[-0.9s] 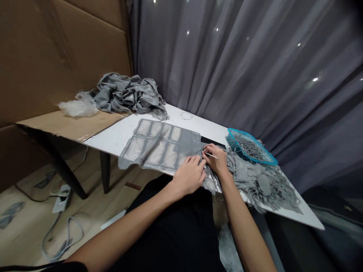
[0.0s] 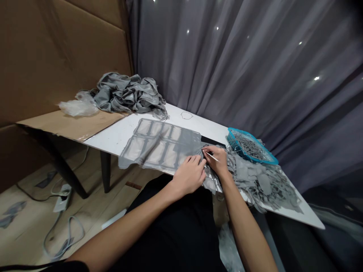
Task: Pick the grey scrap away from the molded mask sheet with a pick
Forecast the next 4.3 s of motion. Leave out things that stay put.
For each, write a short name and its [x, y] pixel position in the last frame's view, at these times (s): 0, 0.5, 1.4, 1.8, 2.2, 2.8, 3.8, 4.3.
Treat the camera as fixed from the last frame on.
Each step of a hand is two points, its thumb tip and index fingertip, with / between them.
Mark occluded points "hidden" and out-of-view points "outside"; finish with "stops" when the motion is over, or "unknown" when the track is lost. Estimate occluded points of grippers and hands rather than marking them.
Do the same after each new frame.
thin flat metal pick: [212, 156] [212, 154] [224, 146] [220, 150] [220, 150] [216, 150] stops
left hand: [205, 170]/[203, 166] [204, 170]/[203, 165] [203, 168]/[204, 164] [203, 168]/[203, 164] [204, 169]/[207, 162] [204, 168]/[208, 159] stops
right hand: [204, 151]/[201, 151] [205, 150]/[202, 151] [210, 144]/[211, 148] [206, 146]/[206, 148] [207, 148]/[209, 153] [204, 150]/[204, 152] [205, 150]/[207, 153] [204, 151]/[205, 151]

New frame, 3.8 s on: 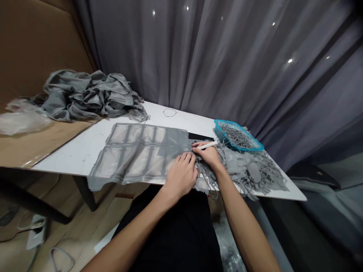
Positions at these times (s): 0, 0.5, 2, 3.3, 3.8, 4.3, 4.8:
thin flat metal pick: [206, 145] [205, 144] [206, 143] [202, 139] stops

